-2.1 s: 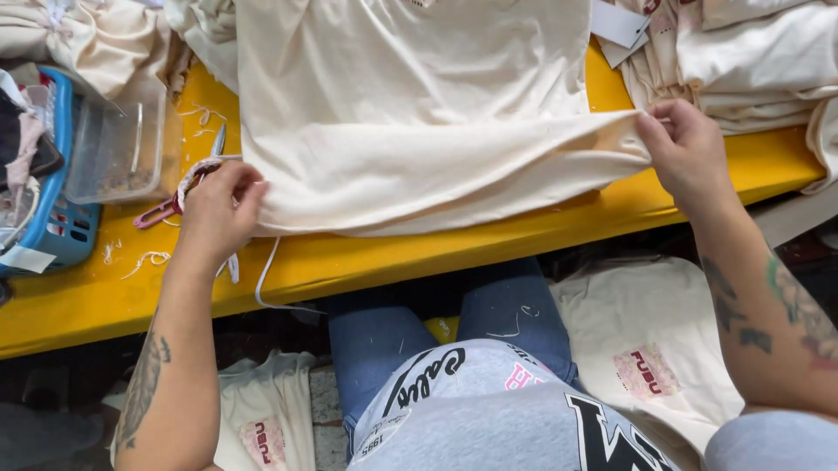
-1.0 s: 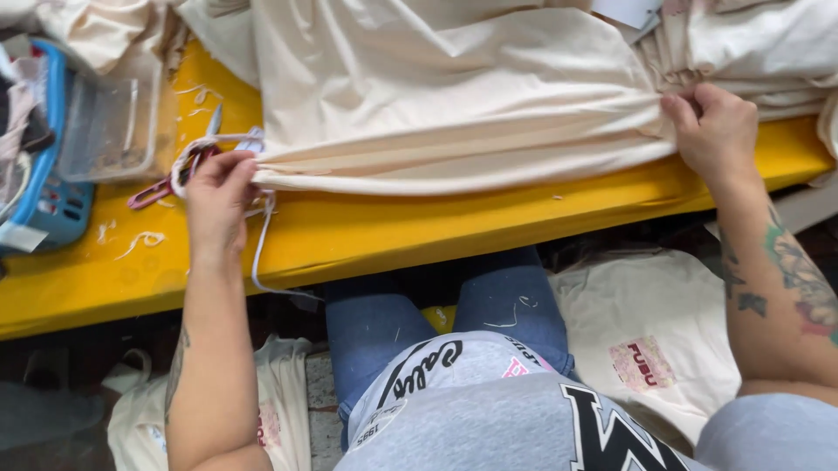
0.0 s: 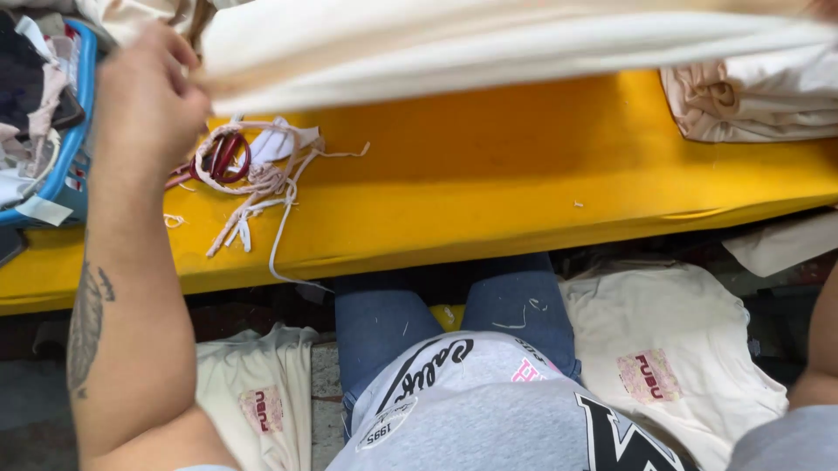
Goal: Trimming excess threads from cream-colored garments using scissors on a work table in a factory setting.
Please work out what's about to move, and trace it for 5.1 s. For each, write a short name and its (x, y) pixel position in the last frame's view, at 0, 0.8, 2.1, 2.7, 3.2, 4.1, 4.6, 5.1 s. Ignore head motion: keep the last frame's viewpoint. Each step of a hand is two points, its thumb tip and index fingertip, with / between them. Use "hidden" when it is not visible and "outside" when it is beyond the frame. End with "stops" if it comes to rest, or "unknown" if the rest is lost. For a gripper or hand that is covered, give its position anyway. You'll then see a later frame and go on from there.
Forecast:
cream FUBU T-shirt: (458, 50) (469, 126) (462, 116) (464, 109) (481, 189) (440, 160) (450, 173) (436, 188)
left hand: (188, 96)/(189, 72) (306, 230)/(321, 216) (303, 216)/(305, 199) (263, 210)/(277, 206) (347, 245)/(356, 225) (474, 261)/(479, 245) (511, 325)/(490, 324) (315, 206)/(301, 200)

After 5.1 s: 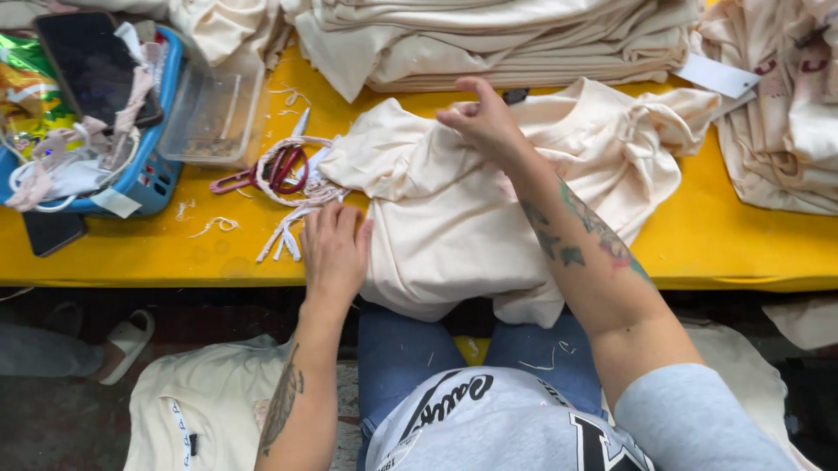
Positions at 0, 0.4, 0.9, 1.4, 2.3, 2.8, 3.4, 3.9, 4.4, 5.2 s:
cream FUBU T-shirt: (484, 216) (500, 206) (504, 207) (495, 202) (505, 198) (507, 195) (511, 198) (515, 196) (516, 195) (509, 201)
pink thread snips: (236, 182) (236, 182) (236, 182) (236, 182) (242, 193) (218, 154) (477, 161) stops
left hand: (366, 221)/(352, 214) (383, 177)/(386, 165) (396, 120)/(403, 123) (315, 185)/(309, 177) (238, 204)/(232, 193) (206, 184)/(216, 146) (464, 166)/(483, 144) (467, 172)/(483, 148) stops
right hand: (441, 112)/(460, 84) (483, 174)/(490, 126) (487, 182)/(489, 135) (500, 172)/(509, 132) (496, 175)/(504, 134) (494, 170)/(501, 127) (493, 179)/(500, 129) (492, 172)/(499, 120) (495, 169)/(503, 117) (493, 178)/(503, 129)

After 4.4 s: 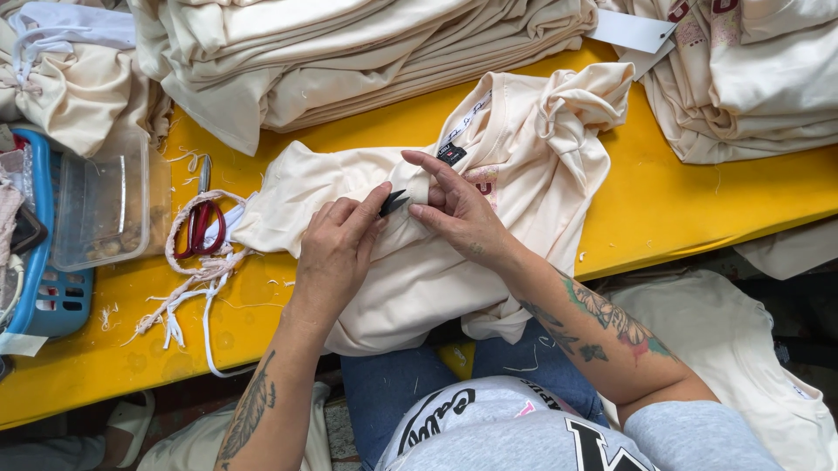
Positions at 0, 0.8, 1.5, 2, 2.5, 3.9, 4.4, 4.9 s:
cream FUBU T-shirt: (439, 229) (439, 230) (443, 232) (445, 235) (444, 237) (459, 213) outside outside
pink thread snips: (390, 204) (392, 209) (382, 201) (388, 201) (395, 212) (252, 295) stops
left hand: (385, 218)/(389, 185) (383, 223)/(389, 189) (382, 216)/(381, 178) (383, 219)/(389, 187) (384, 225)/(393, 194) (121, 217)/(94, 221) unknown
right hand: (409, 207)/(404, 148) (416, 210)/(412, 156) (414, 212)/(410, 158) (414, 212)/(408, 156) (414, 211)/(410, 152) (612, 94)/(625, 107) unknown

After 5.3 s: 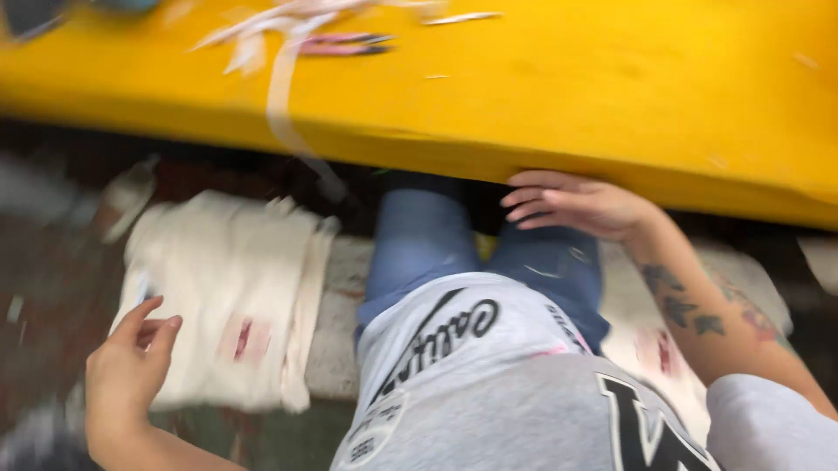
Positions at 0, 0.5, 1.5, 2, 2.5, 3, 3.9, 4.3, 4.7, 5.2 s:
cream FUBU T-shirt: (674, 340) (694, 334) outside outside outside outside outside outside outside outside
left hand: (173, 324)/(169, 307) (519, 215)/(535, 188) outside outside (469, 41)/outside outside outside outside (349, 18)/(365, 9) (364, 63)/(380, 33)
right hand: (547, 202)/(514, 187) (753, 340)/(758, 348) outside (765, 24)/(778, 5) outside outside unknown

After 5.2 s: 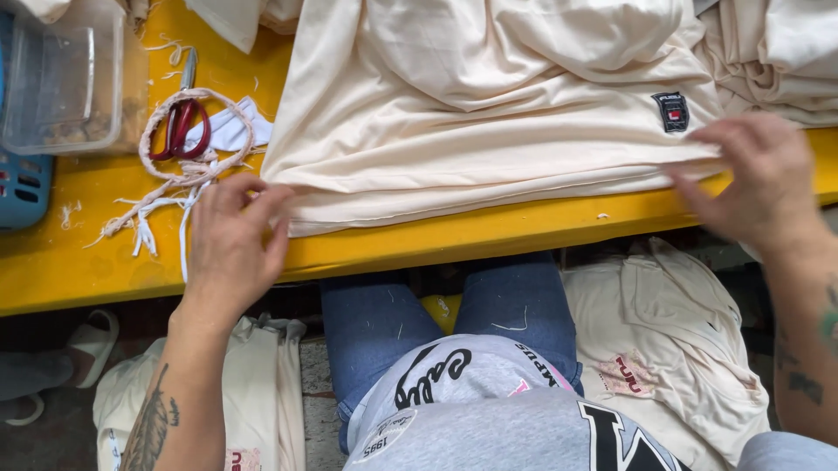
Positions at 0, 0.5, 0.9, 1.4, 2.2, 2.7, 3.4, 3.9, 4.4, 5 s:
cream FUBU T-shirt: (498, 111) (500, 127) (501, 132) (487, 133) (493, 121) (498, 117) (502, 131) (489, 130) (477, 65) (466, 69)
left hand: (285, 226)/(291, 199) (268, 247)/(278, 235) (342, 272)/(351, 244) (315, 264)/(308, 231) (288, 175)/(285, 177) (277, 192)/(283, 187) (307, 215)/(309, 199) (342, 248)/(338, 224) (309, 224)/(306, 212) (299, 220)/(296, 218)
right hand: (666, 179)/(678, 142) (633, 208)/(623, 204) (448, 304)/(432, 252) (660, 232)/(691, 186) (676, 116)/(687, 113) (693, 126)/(718, 99) (767, 140)/(754, 123) (695, 159)/(729, 135) outside (544, 137)/(545, 119)

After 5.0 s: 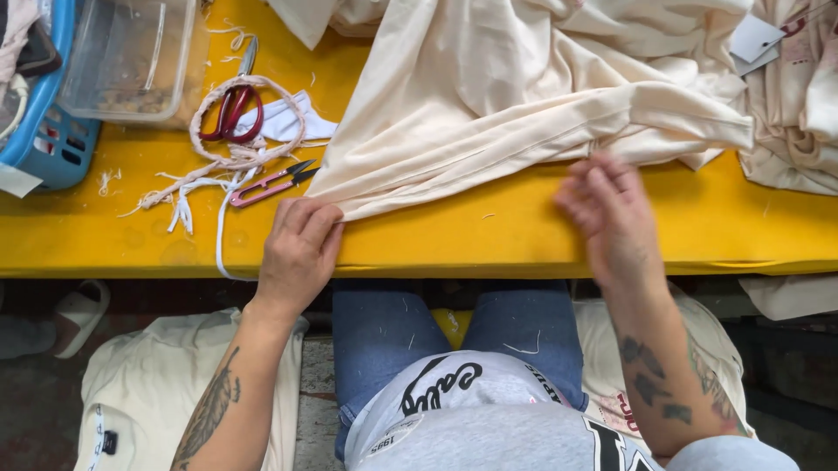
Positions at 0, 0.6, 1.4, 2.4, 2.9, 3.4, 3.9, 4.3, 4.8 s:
cream FUBU T-shirt: (530, 98) (517, 95) (531, 92) (542, 96) (540, 99) (546, 89) (556, 85) (564, 79) (563, 82)
red-handled scissors: (237, 102) (237, 102) (237, 102) (169, 174) (282, 218) (342, 199) (305, 171) (326, 163) (332, 174)
bunch of pink and white fabric strips: (242, 150) (242, 150) (238, 150) (254, 172) (246, 171) stops
left hand: (340, 221)/(339, 218) (266, 173)/(255, 154) (192, 137)/(188, 130) (121, 178)/(111, 174) (281, 254)/(274, 193) (315, 241)/(324, 183) (344, 179)/(316, 166) (370, 162)/(350, 154) (348, 195)/(326, 158)
right hand: (595, 172)/(596, 155) (432, 190)/(423, 183) (410, 186)/(421, 159) (397, 194)/(393, 178) (377, 198)/(403, 159) (420, 153)/(424, 137) (439, 127)/(428, 119) (489, 103)/(481, 94) (431, 150)/(433, 128)

